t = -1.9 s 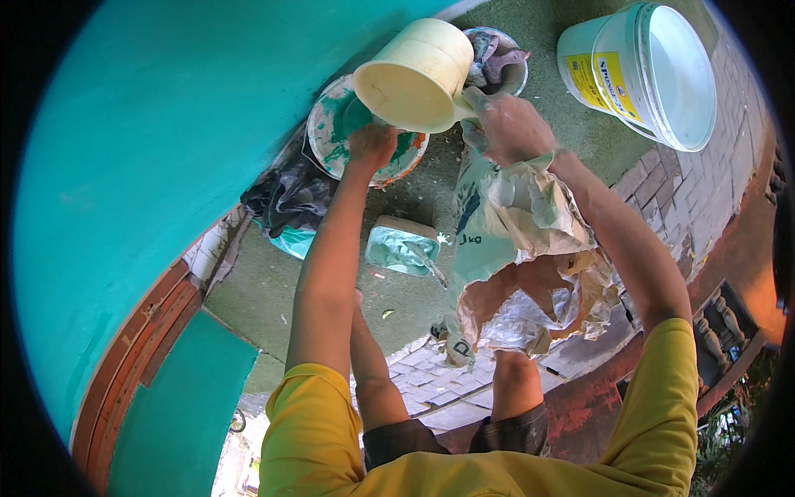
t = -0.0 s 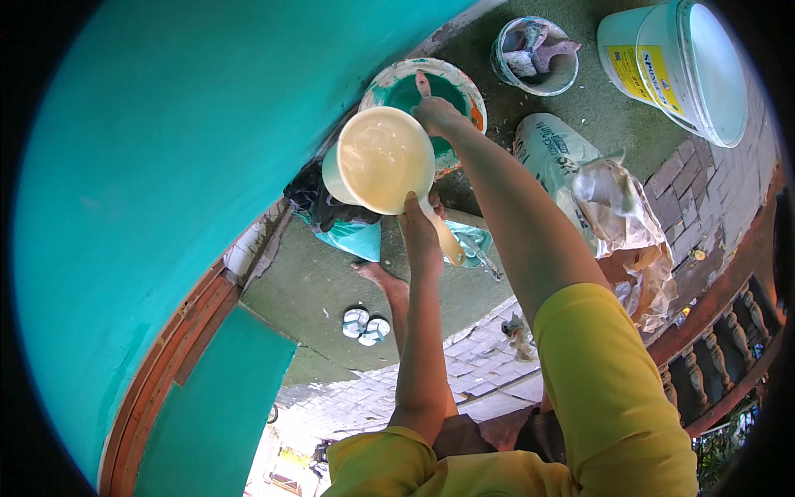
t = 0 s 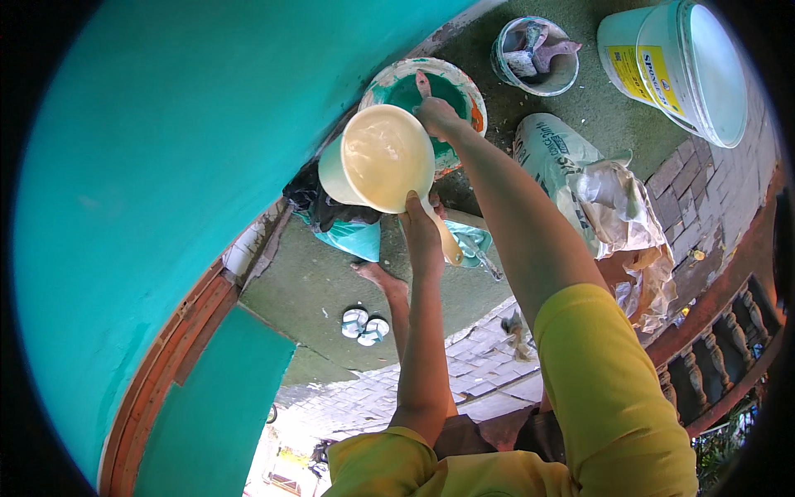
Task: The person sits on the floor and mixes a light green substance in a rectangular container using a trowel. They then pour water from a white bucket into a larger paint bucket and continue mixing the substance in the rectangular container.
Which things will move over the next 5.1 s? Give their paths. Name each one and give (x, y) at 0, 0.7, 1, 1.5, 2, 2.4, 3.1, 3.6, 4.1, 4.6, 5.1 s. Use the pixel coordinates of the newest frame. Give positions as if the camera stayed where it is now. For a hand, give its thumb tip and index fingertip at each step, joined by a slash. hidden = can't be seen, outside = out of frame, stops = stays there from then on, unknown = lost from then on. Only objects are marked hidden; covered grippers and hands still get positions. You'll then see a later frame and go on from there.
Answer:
cream plastic water dipper: (379, 160) (386, 131) (376, 130) (375, 116) (376, 124) (380, 105) (719, 84) (702, 68) (740, 113) (618, 42) (608, 6)
small pail holding brushes: (535, 56) (535, 56) (535, 56) (535, 56) (535, 56) (535, 56) (535, 56) (543, 56) (518, 35) (522, 24) (536, 55)
left hand: (411, 190)/(422, 188) (435, 180)/(412, 174) (427, 178)/(405, 174) (431, 183)/(396, 172) (385, 155)/(407, 171) (406, 144)/(425, 131) (479, 83)/(472, 96) (497, 71)/(484, 73) (501, 70)/(484, 73) (512, 49)/(518, 60) (528, 21)/outside
right hand: (416, 115)/(421, 112) (428, 113)/(433, 109) (424, 118)/(422, 106) (411, 121)/(418, 117) (429, 98)/(434, 98) (432, 157)/(435, 162) (717, 116)/(715, 99) (720, 105)/(709, 91) (757, 213)/(746, 173) (629, 123)/(624, 93) (629, 110)/(625, 74)

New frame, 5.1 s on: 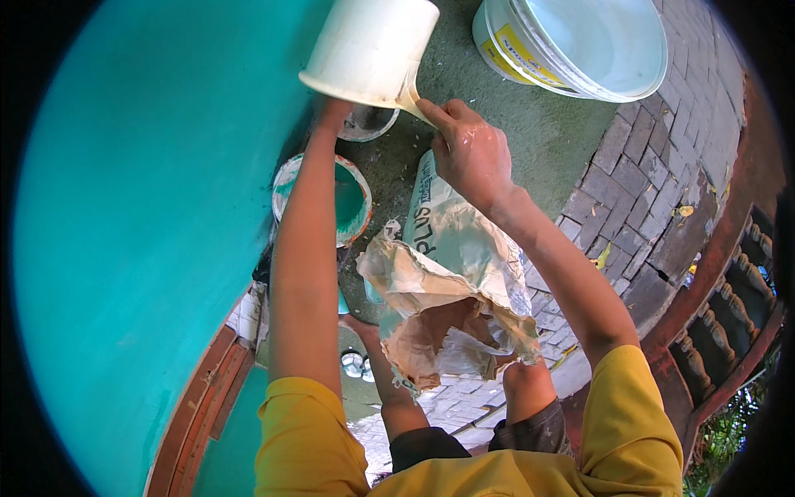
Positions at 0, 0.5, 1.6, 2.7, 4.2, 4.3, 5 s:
cream plastic water dipper: (370, 47) (556, 8) hidden hidden hidden hidden hidden
small pail holding brushes: (366, 121) (356, 106) hidden hidden hidden hidden hidden
rectangular container of light green putty: (389, 285) (389, 285) (389, 285) (389, 285) (390, 279) (390, 276) (394, 395)
putty-covered trowel: hidden hidden (419, 279) (419, 279) (413, 280) (413, 276) (418, 396)
left hand: (362, 82)/(340, 62) (331, 89)/(323, 86) (372, 340)/(368, 334) (341, 271)/(355, 268) (338, 255)/(352, 255) (341, 257)/(352, 254) unknown
right hand: (445, 138)/(422, 105) (574, 86)/(587, 58) (421, 321)/(429, 311) (434, 300)/(438, 288) (407, 302)/(422, 276) (408, 301)/(418, 276) (419, 405)/(429, 364)

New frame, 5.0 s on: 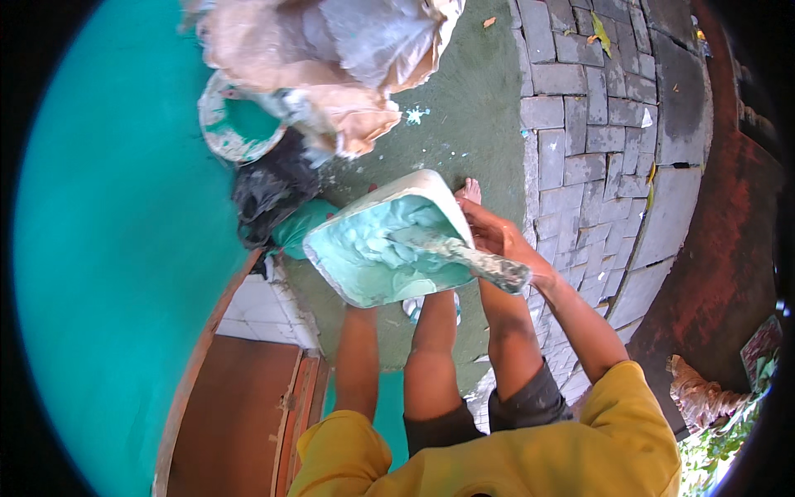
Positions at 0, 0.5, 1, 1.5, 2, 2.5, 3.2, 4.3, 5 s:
putty-covered trowel: (460, 253) hidden hidden hidden hidden hidden hidden outside outside
right hand: (468, 267)/(455, 200) (572, 418)/(474, 286) outside/(427, 367) outside/(546, 418) outside/(511, 491) unknown

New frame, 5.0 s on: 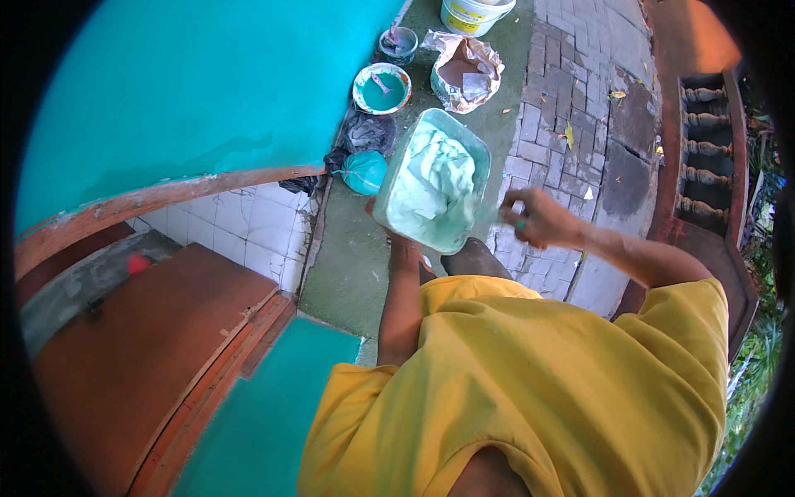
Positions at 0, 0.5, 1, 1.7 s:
putty-covered trowel: (484, 214) (488, 186) (431, 246) (270, 330)
right hand: (501, 218)/(504, 221) (520, 195)/(515, 185) (469, 256)/(449, 245) (279, 326)/(279, 320)

